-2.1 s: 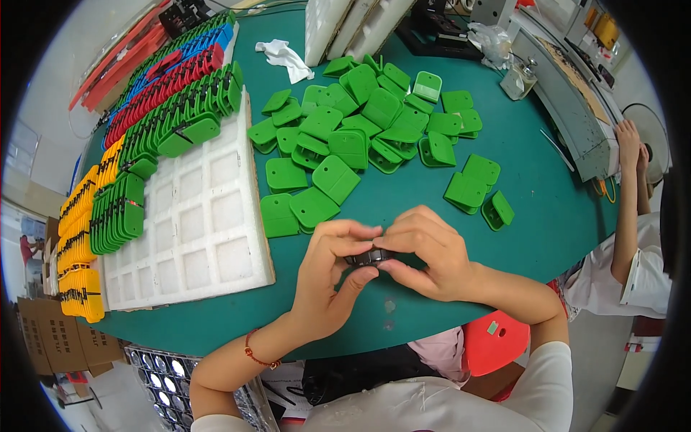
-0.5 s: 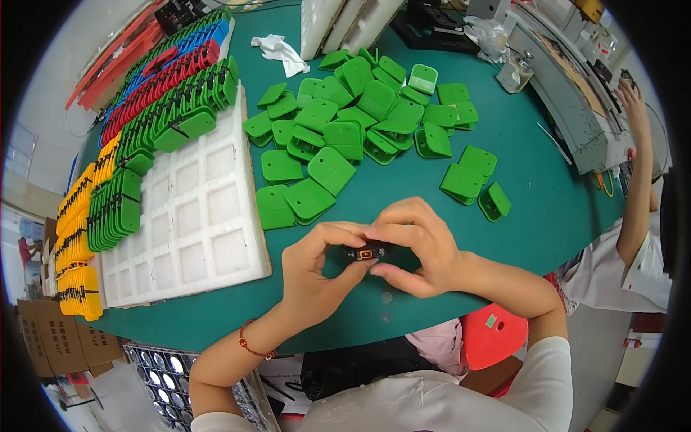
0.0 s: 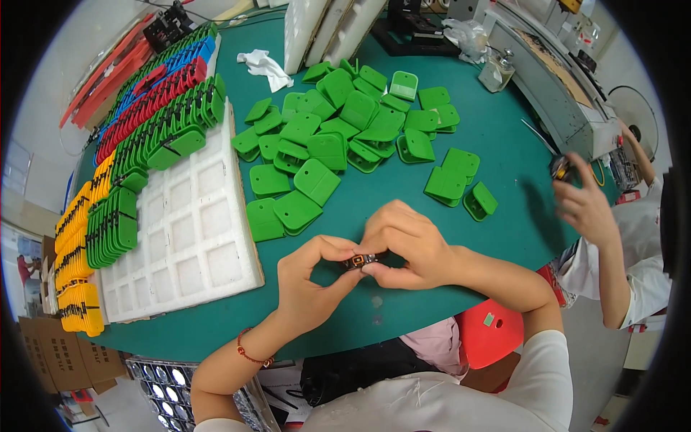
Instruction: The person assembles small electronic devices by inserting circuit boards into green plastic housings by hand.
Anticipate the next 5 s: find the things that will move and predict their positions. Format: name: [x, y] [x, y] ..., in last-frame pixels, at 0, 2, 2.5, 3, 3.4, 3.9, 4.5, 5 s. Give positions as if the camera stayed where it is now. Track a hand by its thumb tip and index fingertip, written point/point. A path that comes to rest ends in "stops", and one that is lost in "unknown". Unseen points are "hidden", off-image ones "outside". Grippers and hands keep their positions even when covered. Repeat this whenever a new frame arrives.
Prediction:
black smartwatch body: [560, 168] [560, 168] [560, 168] [560, 168] [560, 168] [535, 187] [352, 247] [341, 239]
green plastic clip: [445, 186] [337, 273] [342, 274] [214, 227] [130, 230] hidden hidden hidden
green plastic clip: [416, 146] [387, 215] [379, 239] [224, 174] [130, 196] hidden hidden hidden
left hand: [360, 271]/[350, 259] [361, 269]/[347, 231] [369, 272]/[353, 233] [219, 204]/[201, 189] [135, 205]/[118, 201] [143, 195]/[125, 174] [322, 211]/[359, 213] [315, 218]/[347, 208]
right hand: [371, 266]/[366, 247] [403, 219]/[382, 181] [384, 235]/[377, 210] [461, 196]/[451, 148] [546, 187]/[547, 158] [524, 200]/[548, 164] [368, 263]/[347, 199] [375, 251]/[361, 211]

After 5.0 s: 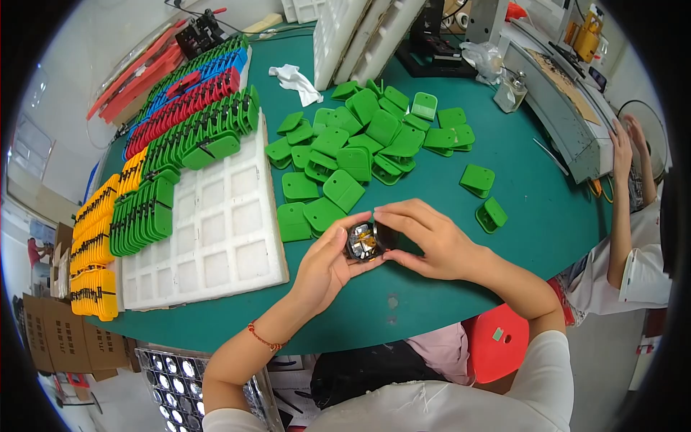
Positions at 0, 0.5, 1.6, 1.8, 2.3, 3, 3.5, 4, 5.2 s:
black smartwatch body: [365, 241] [373, 244] [377, 252] [377, 254] [377, 258] [381, 273] [384, 281] [385, 281] [385, 288]
left hand: [340, 223]/[369, 217] [365, 250]/[374, 219] [364, 256]/[374, 216] [366, 259]/[375, 216] [372, 270]/[374, 219] [381, 276]/[377, 260] [378, 282]/[374, 272] [372, 278]/[377, 265] [371, 284]/[377, 272]
right hand: [393, 256]/[382, 219] [395, 258]/[386, 224] [391, 271]/[386, 243] [392, 272]/[387, 244] [390, 277]/[385, 248] [391, 280]/[391, 261] [385, 289]/[393, 274] [384, 290]/[398, 275] [385, 296]/[398, 280]

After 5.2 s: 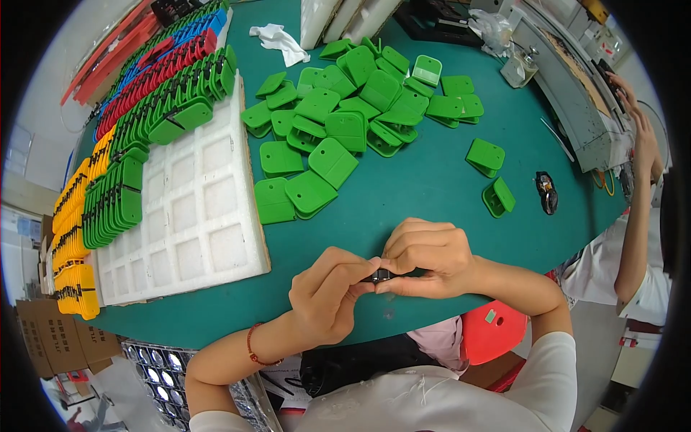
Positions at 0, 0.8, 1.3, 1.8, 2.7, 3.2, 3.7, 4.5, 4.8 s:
black smartwatch body: [380, 276] [377, 264] [374, 264] [375, 264] [366, 260] [364, 232] [380, 244] [372, 236] [375, 248]
green plastic clip: [485, 158] [485, 158] [485, 158] [485, 158] [484, 159] [460, 184] [417, 246] [351, 275] [359, 278]
green plastic clip: [498, 198] [498, 198] [498, 198] [498, 198] [498, 198] [498, 198] [498, 198] [435, 211] [396, 230]
left hand: [366, 275]/[373, 263] [367, 273]/[364, 259] [371, 267]/[367, 256] [375, 268]/[365, 259] [372, 272]/[349, 265] [363, 252]/[347, 229] [371, 261]/[347, 251] [376, 258]/[372, 212] [383, 267]/[381, 216]
right hand: [382, 288]/[397, 271] [391, 271]/[385, 250] [388, 270]/[380, 252] [390, 267]/[382, 252] [467, 179]/[478, 143] [455, 195]/[465, 150] [423, 246]/[432, 218] [439, 182]/[436, 198] [399, 202]/[402, 222]

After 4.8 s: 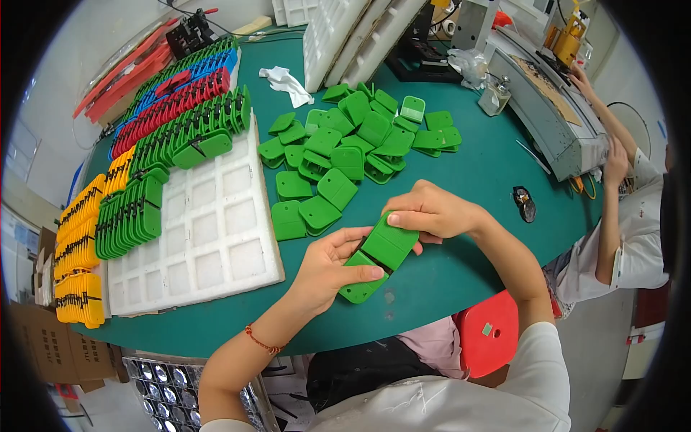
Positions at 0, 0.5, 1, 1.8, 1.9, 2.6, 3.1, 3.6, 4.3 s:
black smartwatch body: [524, 203] [524, 203] [521, 199] [516, 194] [489, 192] [360, 245] [372, 247] [374, 253] [375, 258]
green plastic clip: [362, 279] [325, 255] [154, 219] hidden hidden hidden hidden hidden hidden
green plastic clip: [390, 241] [354, 207] [153, 186] hidden hidden hidden hidden hidden hidden
left hand: [380, 273]/[376, 233] [337, 228]/[326, 201] [159, 199]/[144, 191] [265, 212]/[260, 181] [323, 232]/[325, 210] [337, 225]/[362, 220] [364, 253]/[370, 214] [371, 266]/[371, 218] [376, 273]/[372, 220]
right hand: [390, 217]/[394, 236] [415, 222]/[395, 199] [514, 216]/[516, 180] [506, 204]/[527, 173] [483, 205]/[499, 165] [385, 266]/[371, 224] [389, 262]/[383, 238] [390, 261]/[385, 245] [391, 267]/[383, 250]

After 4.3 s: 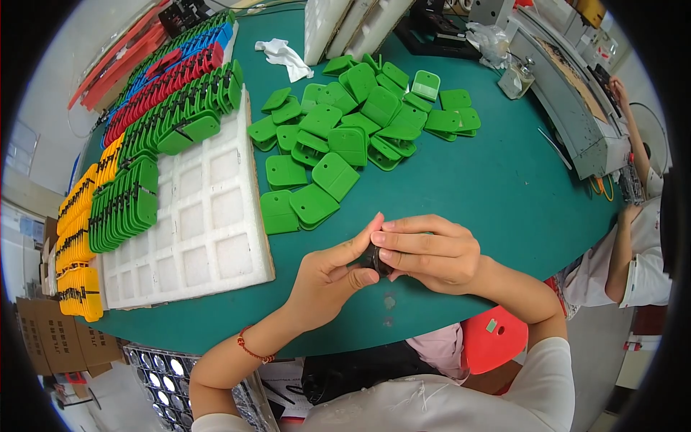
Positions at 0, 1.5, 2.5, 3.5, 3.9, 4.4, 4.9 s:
black smartwatch body: [377, 259] [377, 279] [372, 265] [369, 250] [366, 244] [342, 231] [355, 238]
green plastic clip: [455, 99] [455, 99] [455, 99] [438, 110] [430, 150] [406, 211] [394, 228]
green plastic clip: [442, 122] [442, 122] [442, 122] [440, 139] [433, 194] stops
green plastic clip: [469, 120] [469, 120] [469, 120] [461, 164] [456, 183] [460, 183] [465, 183]
left hand: [377, 276]/[377, 214] [368, 277]/[376, 265] [373, 267]/[365, 256] [371, 255]/[373, 225] [364, 247]/[354, 225] [349, 239]/[326, 218] [359, 244]/[347, 223]
right hand: [395, 268]/[386, 252] [386, 288]/[389, 273] [386, 274]/[391, 258] [430, 117]/[430, 93] [433, 149]/[440, 132] [422, 217]/[429, 198] [411, 229]/[419, 213]

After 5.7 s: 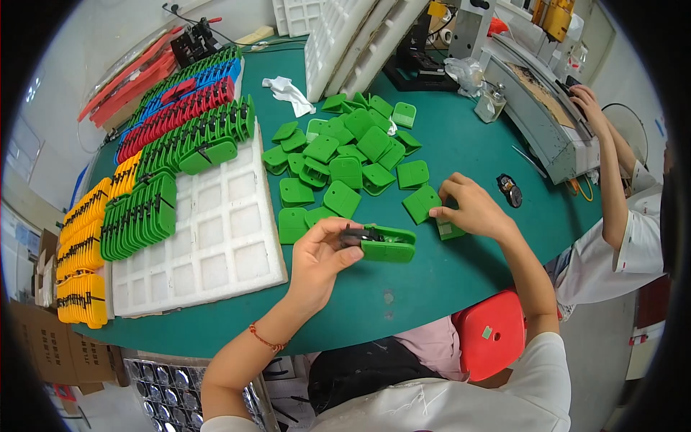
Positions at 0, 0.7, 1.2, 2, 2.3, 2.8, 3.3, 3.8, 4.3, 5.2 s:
black smartwatch body: [356, 237] [372, 246] [363, 247] hidden hidden hidden hidden hidden hidden hidden
black smartwatch body: [510, 190] [510, 190] [510, 190] [510, 190] [510, 190] [504, 181] [358, 249] [354, 231] [362, 239] [365, 245]
green plastic clip: [387, 244] [366, 272] [362, 268] [171, 217] [174, 211] hidden hidden hidden hidden hidden
green plastic clip: [421, 203] [386, 207] [376, 226] [170, 185] [173, 181] hidden hidden hidden hidden hidden
left hand: [357, 253]/[353, 225] [376, 258]/[363, 229] [370, 252]/[358, 227] [174, 191]/[159, 183] [174, 190]/[153, 172] [300, 219]/[300, 189] [326, 213]/[358, 218] [325, 218]/[352, 212] [351, 241]/[357, 213] [358, 251]/[358, 215]
right hand: [435, 211]/[450, 201] [401, 199]/[397, 187] [388, 222]/[391, 209] [533, 193]/[533, 166] [519, 211]/[536, 172] [495, 186]/[513, 159] [371, 276]/[352, 210] [380, 254]/[368, 217] [380, 256]/[372, 229] [382, 259]/[370, 234]

